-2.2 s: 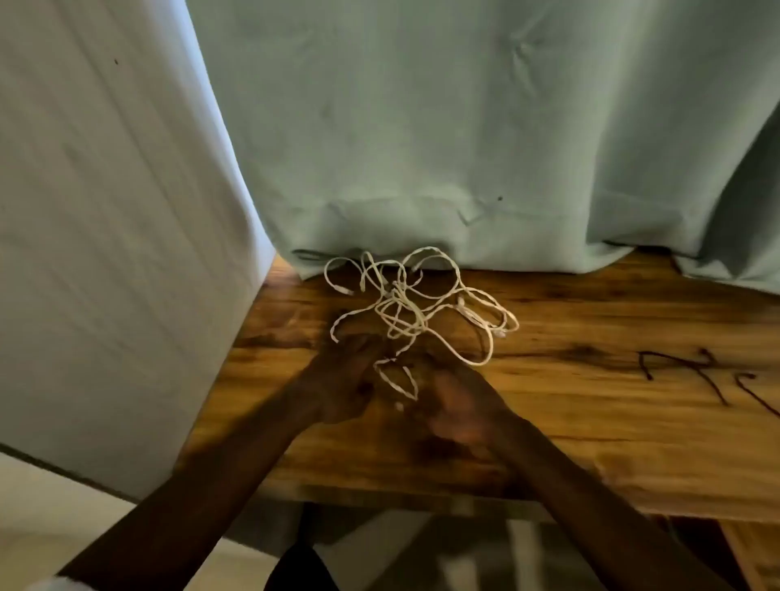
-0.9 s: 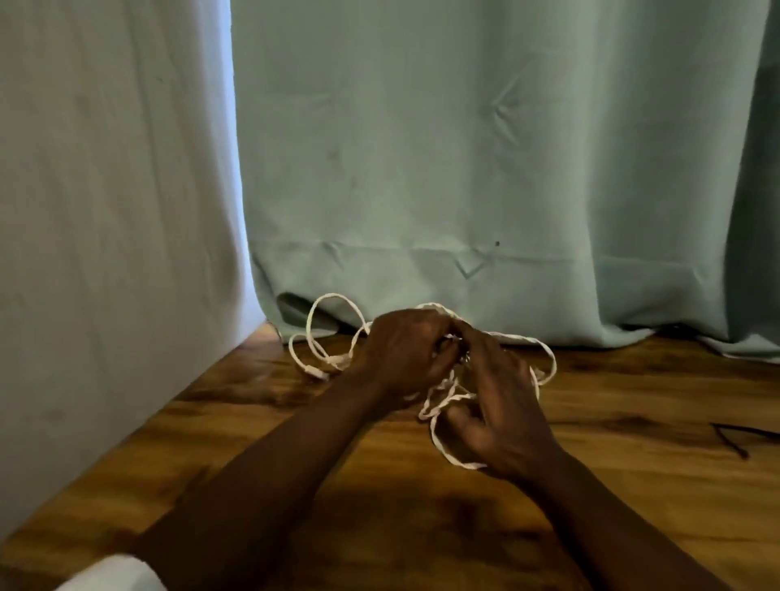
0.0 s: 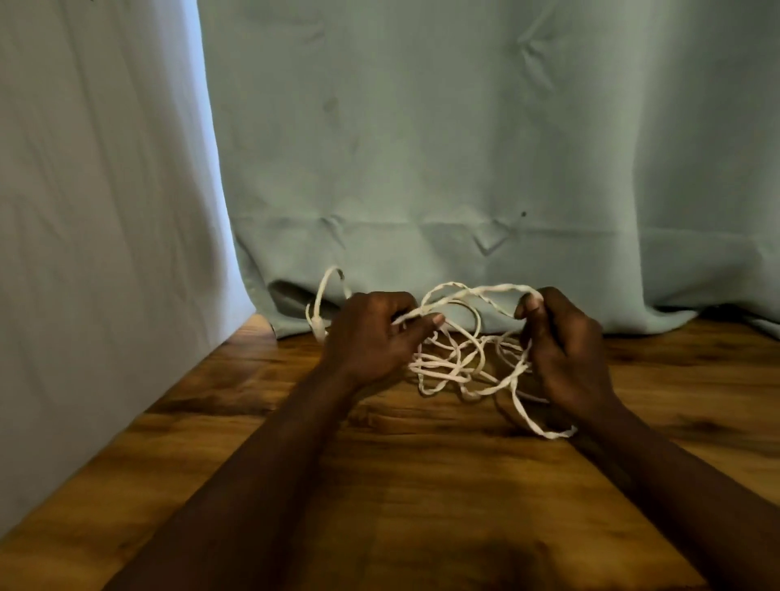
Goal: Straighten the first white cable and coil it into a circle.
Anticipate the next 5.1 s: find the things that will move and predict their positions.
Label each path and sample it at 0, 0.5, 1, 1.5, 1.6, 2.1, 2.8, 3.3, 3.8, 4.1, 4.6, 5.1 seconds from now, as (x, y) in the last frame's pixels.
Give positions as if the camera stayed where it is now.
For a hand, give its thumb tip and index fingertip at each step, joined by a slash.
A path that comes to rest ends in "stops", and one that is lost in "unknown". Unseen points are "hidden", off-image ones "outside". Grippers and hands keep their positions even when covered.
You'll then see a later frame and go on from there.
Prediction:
white twisted network cable: (475, 329) (479, 274) (467, 282) (393, 223) (429, 289) (352, 207) (467, 317) (332, 196) (340, 222) (345, 175) (449, 342) (295, 278)
left hand: (441, 312)/(412, 331) (434, 280)/(396, 283) (444, 249)/(459, 285) (386, 114)/(376, 171) (500, 236)/(461, 252) (425, 97)/(419, 155) (531, 305)/(486, 304) (346, 112)/(354, 171) (348, 75)/(363, 198) (324, 30)/(377, 133) (514, 337)/(485, 308) (336, 247)/(336, 266)
right hand: (533, 293)/(518, 312) (554, 293)/(551, 269) (456, 350)/(446, 320) (483, 330)/(487, 335) (493, 319)/(489, 323) (461, 387)/(470, 369) (477, 348)/(503, 289) (479, 363)/(471, 318) (506, 327)/(493, 321) (443, 391)/(434, 343) (491, 333)/(476, 325) (487, 355)/(476, 339)

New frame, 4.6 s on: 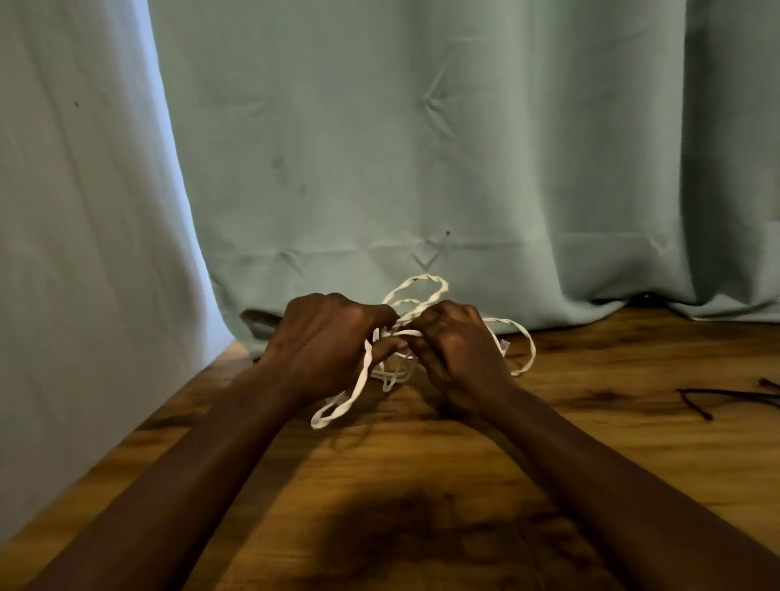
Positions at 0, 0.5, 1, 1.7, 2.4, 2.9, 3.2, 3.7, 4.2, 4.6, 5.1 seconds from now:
white twisted network cable: (372, 344) (239, 304) (207, 287) (323, 285) (429, 369) (373, 412) (340, 406) (322, 397) (347, 413) (340, 410) (337, 417)
left hand: (412, 333)/(398, 314) (271, 277)/(271, 292) (229, 255)/(248, 260) (310, 240)/(325, 268) (363, 434)/(386, 342) (378, 315)/(390, 282) (292, 287)/(315, 292) (304, 293)/(321, 298) (363, 330)/(375, 329) (360, 318)/(360, 327) (357, 306)/(367, 340)
right hand: (408, 333)/(406, 329) (424, 355)/(418, 342) (438, 342)/(446, 349) (425, 333)/(443, 285) (669, 262)/(631, 282) (396, 271)/(390, 290) (391, 310)/(375, 349) (371, 265)/(369, 310) (335, 270)/(345, 298) (371, 305)/(392, 356) (386, 308)/(400, 340)

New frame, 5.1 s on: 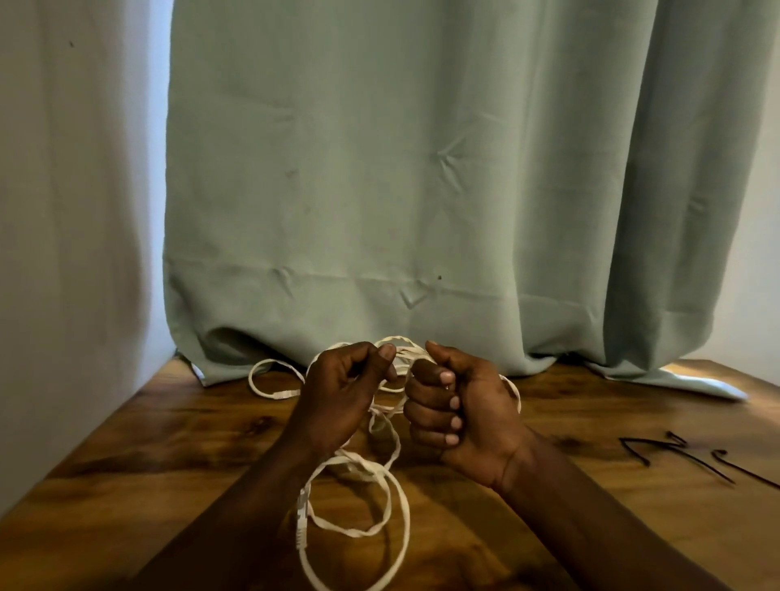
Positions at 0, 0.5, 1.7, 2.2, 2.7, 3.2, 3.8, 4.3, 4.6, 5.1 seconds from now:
white twisted network cable: (366, 463) (372, 466) (375, 496) (372, 433) (382, 453) (404, 441) (392, 426) (442, 466) (441, 480) (420, 455)
left hand: (392, 341)/(394, 378) (395, 352)/(404, 370) (425, 407)/(436, 384) (404, 363)/(390, 364) (413, 385)/(413, 388) (407, 418)/(419, 383) (380, 357)/(372, 398) (425, 415)/(417, 410) (440, 430)/(439, 415) (408, 379)/(400, 375)
right hand: (424, 348)/(449, 382) (417, 359)/(415, 388) (447, 293)/(438, 326) (401, 349)/(422, 397) (422, 351)/(453, 390) (430, 357)/(452, 393) (436, 359)/(466, 387) (518, 312)/(513, 323) (474, 311)/(462, 305) (430, 350)/(433, 374)

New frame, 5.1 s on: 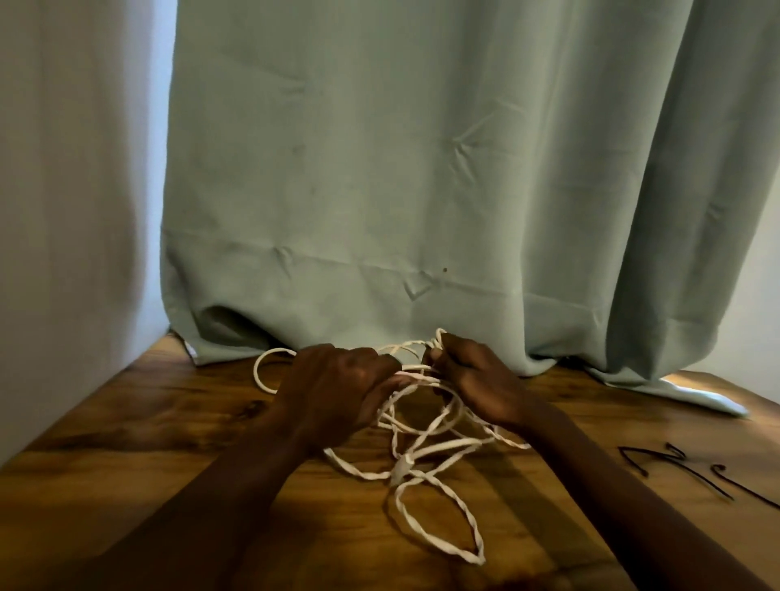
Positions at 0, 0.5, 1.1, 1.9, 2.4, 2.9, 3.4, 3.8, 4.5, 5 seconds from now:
white twisted network cable: (414, 451) (427, 439) (583, 422) (395, 465) (451, 422) (451, 424) (454, 420) (463, 419) (480, 424) (395, 456)
left hand: (408, 371)/(398, 367) (387, 327)/(390, 332) (408, 398)/(440, 366) (438, 339)/(442, 353) (488, 392)/(490, 377) (461, 395)/(469, 387) (464, 412)/(475, 379) (451, 364)/(458, 359) (467, 435)/(477, 416) (436, 390)/(431, 380)
right hand: (431, 343)/(432, 368) (429, 332)/(425, 332) (532, 354)/(517, 351) (490, 361)/(483, 376) (510, 353)/(519, 398) (484, 355)/(491, 395) (489, 353)/(496, 390) (484, 355)/(514, 405) (537, 342)/(526, 364) (434, 379)/(435, 411)

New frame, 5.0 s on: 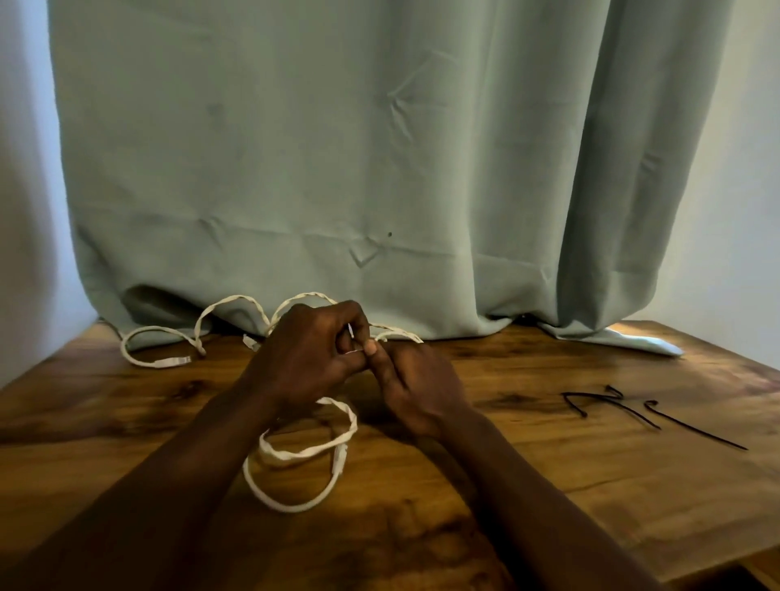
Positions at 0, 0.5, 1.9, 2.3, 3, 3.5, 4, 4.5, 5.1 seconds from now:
white twisted network cable: (335, 420) (379, 403) (430, 365) (427, 322) (396, 360) (396, 373) (383, 374) (387, 375) (395, 367)
left hand: (374, 352)/(369, 343) (410, 358)/(407, 341) (423, 393)/(426, 386) (387, 301)/(366, 344) (339, 304)/(335, 310) (405, 359)/(403, 336) (387, 353)/(390, 333) (387, 355)/(394, 334) (404, 353)/(402, 332)
right hand: (369, 341)/(378, 374) (401, 329)/(406, 364) (477, 284)/(458, 305) (420, 321)/(419, 327) (413, 312)/(433, 353) (409, 314)/(424, 352) (399, 320)/(401, 361) (400, 318)/(407, 362) (416, 312)/(425, 353)

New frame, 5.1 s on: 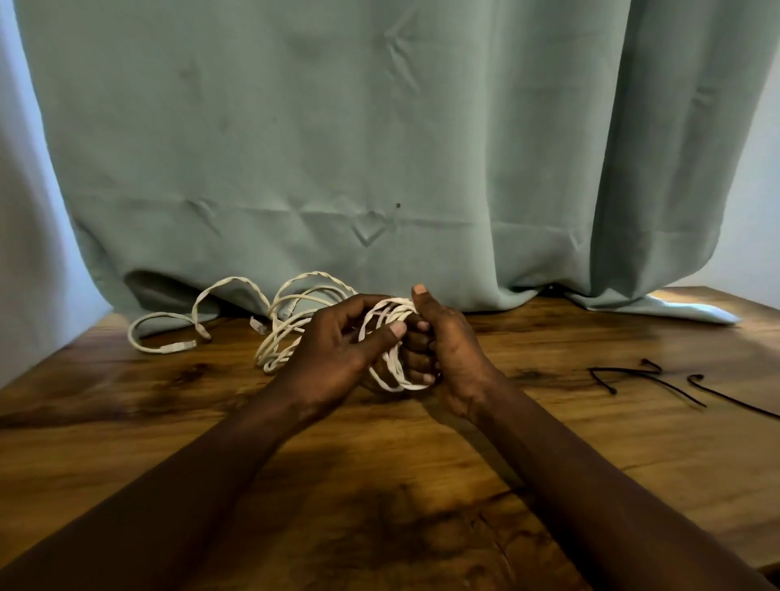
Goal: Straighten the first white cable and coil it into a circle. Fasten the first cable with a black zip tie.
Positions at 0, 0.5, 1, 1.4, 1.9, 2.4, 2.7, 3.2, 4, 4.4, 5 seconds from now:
white twisted network cable: (394, 345) (389, 345) (442, 298) (469, 278) (452, 285) (396, 347) (402, 352) (410, 358) (383, 388) (385, 359) (453, 381)
left hand: (401, 329)/(401, 307) (395, 325)/(397, 313) (439, 366)/(432, 309) (382, 291)/(384, 277) (438, 383)/(462, 357) (401, 318)/(396, 311) (395, 308)/(407, 310) (399, 344)/(416, 286) (376, 305)/(398, 307) (381, 292)/(401, 328) (448, 321)/(445, 371)
right hand: (416, 285)/(425, 329) (415, 289)/(409, 331) (482, 262)/(485, 291) (520, 252)/(514, 275) (457, 257)/(438, 275) (418, 275)/(408, 348) (413, 285)/(429, 343) (425, 295)/(405, 339) (386, 310)/(379, 326) (400, 302)/(393, 324) (537, 318)/(536, 343)

